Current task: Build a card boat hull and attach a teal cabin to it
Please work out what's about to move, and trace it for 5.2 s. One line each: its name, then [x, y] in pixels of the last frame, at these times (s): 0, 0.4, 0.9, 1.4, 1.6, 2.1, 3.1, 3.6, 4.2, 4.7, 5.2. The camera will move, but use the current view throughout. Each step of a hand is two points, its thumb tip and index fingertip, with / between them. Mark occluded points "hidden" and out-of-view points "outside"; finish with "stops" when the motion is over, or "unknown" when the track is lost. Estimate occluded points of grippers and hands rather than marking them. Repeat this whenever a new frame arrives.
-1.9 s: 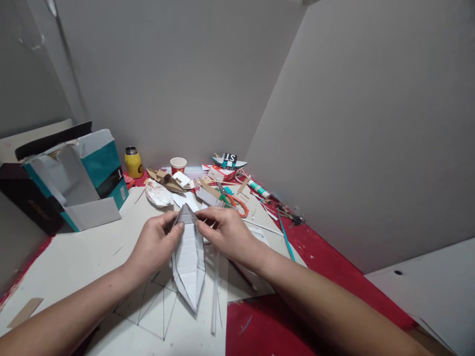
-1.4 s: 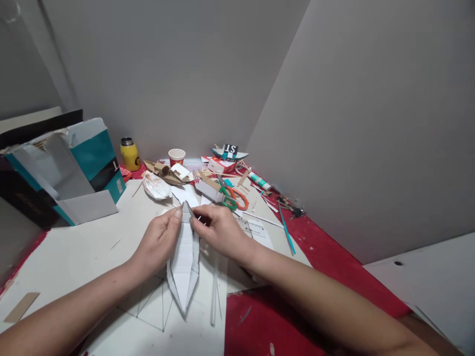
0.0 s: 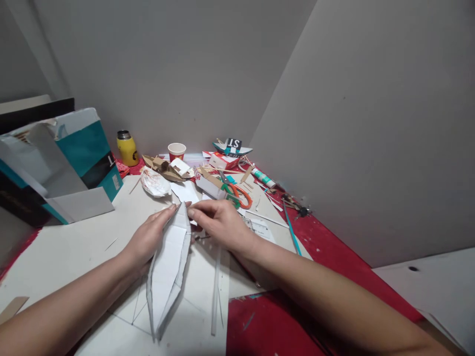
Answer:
teal and white card boat hull: [169, 267] [170, 282] [180, 279] [168, 243] [173, 217] [161, 217] [180, 224] [180, 226] [180, 227] stops
pink hot glue gun: hidden [225, 244] [225, 244] [226, 230] [227, 235] [341, 199] [260, 289] [253, 288] [264, 285] [277, 273] [267, 277]
left hand: [179, 205]/[190, 211] [184, 210]/[201, 223] [187, 214]/[213, 233] [167, 197]/[181, 198] [178, 223]/[179, 198] [182, 235]/[164, 187] [187, 240]/[177, 195] [184, 241]/[177, 197] [190, 242]/[177, 199] [194, 244]/[176, 196] [190, 241]/[173, 196]
right hand: [190, 211]/[188, 220] [189, 216]/[179, 208] [199, 209]/[198, 210] [230, 239]/[228, 226] [236, 244]/[229, 226] [319, 206]/[289, 198] [235, 323]/[240, 293] [232, 328]/[238, 291] [234, 308]/[216, 268] [242, 290]/[226, 257] [240, 291]/[241, 274]

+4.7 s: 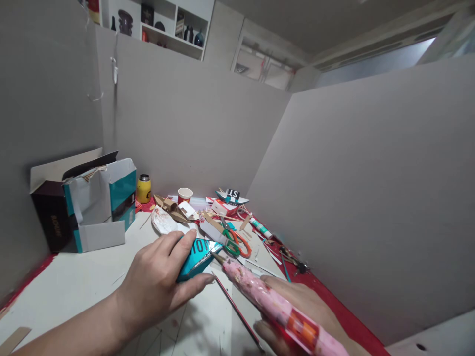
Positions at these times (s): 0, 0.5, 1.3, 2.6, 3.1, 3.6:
teal and white card boat hull: [196, 258] [196, 256] [199, 261] [198, 319] [201, 313] [204, 316]
pink hot glue gun: [271, 305] [266, 314] [249, 299] stops
left hand: [207, 275]/[197, 233] [204, 271]/[195, 232] [205, 276]/[200, 234] [213, 260]/[221, 277] [215, 271]/[212, 280] [219, 269]/[222, 271]
right hand: [245, 325]/[231, 293] [243, 331]/[244, 317] [240, 274]/[230, 264] [222, 271]/[220, 290] [222, 284]/[222, 295] [223, 279]/[223, 291]

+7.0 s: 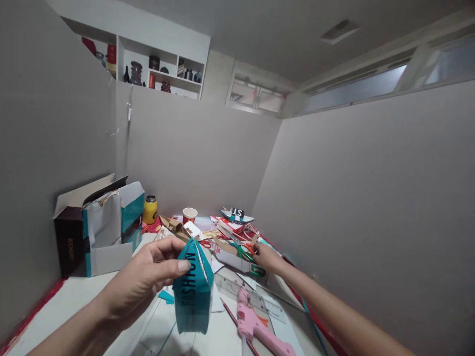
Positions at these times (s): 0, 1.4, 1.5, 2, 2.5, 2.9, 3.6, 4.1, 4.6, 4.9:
teal and white card boat hull: [194, 287] [189, 273] [189, 271] [186, 267] [185, 268] [184, 274] [186, 273] [187, 274] [184, 273] [183, 272]
green and orange scissors: hidden [269, 280] [266, 286] [246, 317] [249, 314] [271, 326] [251, 324] [245, 321] [241, 324] [239, 323]
left hand: [191, 262]/[196, 258] [188, 251]/[190, 248] [188, 250]/[190, 247] [184, 248]/[183, 240] [184, 247]/[183, 240] [190, 256]/[188, 251] [188, 250]/[185, 243] stops

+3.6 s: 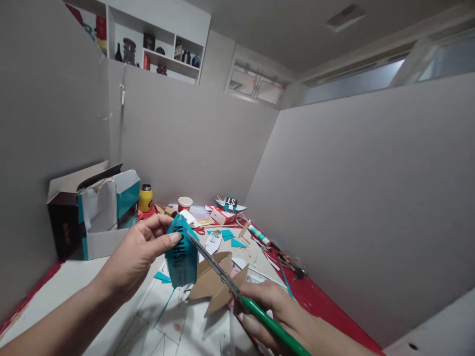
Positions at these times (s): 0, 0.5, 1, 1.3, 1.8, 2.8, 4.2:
green and orange scissors: [239, 295] [234, 293] [231, 295] [229, 294] [230, 291] [227, 298] [220, 292]
right hand: [237, 317]/[236, 325] [233, 314]/[231, 324] [229, 323]/[234, 329] [230, 328]/[217, 317] [226, 319]/[221, 316] [228, 328]/[215, 310] [220, 314]/[223, 319]

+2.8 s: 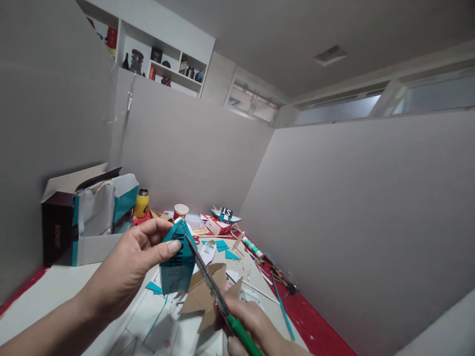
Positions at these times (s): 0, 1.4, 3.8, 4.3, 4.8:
teal and white card boat hull: [177, 259] [176, 261] [168, 282] [171, 282] [173, 262]
left hand: [183, 239]/[183, 232] [185, 242]/[184, 236] [183, 245]/[180, 248] [188, 252]/[184, 255] [175, 233]/[175, 234]
right hand: [225, 343]/[211, 324] [218, 328]/[219, 334] unknown

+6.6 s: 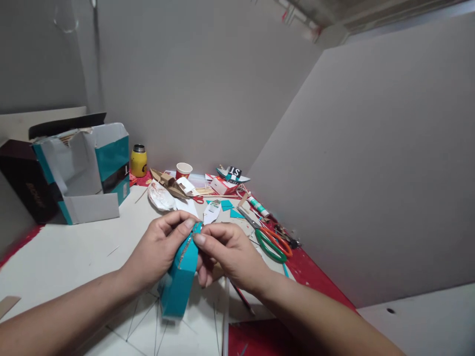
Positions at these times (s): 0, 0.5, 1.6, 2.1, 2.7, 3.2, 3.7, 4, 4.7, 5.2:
teal and white card boat hull: [180, 274] [182, 285] [179, 283] [185, 286] [183, 285] [184, 288] [183, 289] [182, 295] stops
left hand: [199, 221]/[199, 230] [190, 215]/[199, 247] [192, 221]/[191, 215] [192, 241]/[194, 245] [189, 243]/[193, 248] [190, 243]/[194, 248] [190, 242]/[194, 249] [193, 242]/[192, 244] [182, 249]/[182, 256] [184, 247]/[183, 252]
right hand: [191, 234]/[198, 257] [183, 223]/[193, 246] [202, 240]/[208, 246] [202, 246]/[206, 252] [201, 247]/[205, 258] [200, 248]/[196, 255] stops

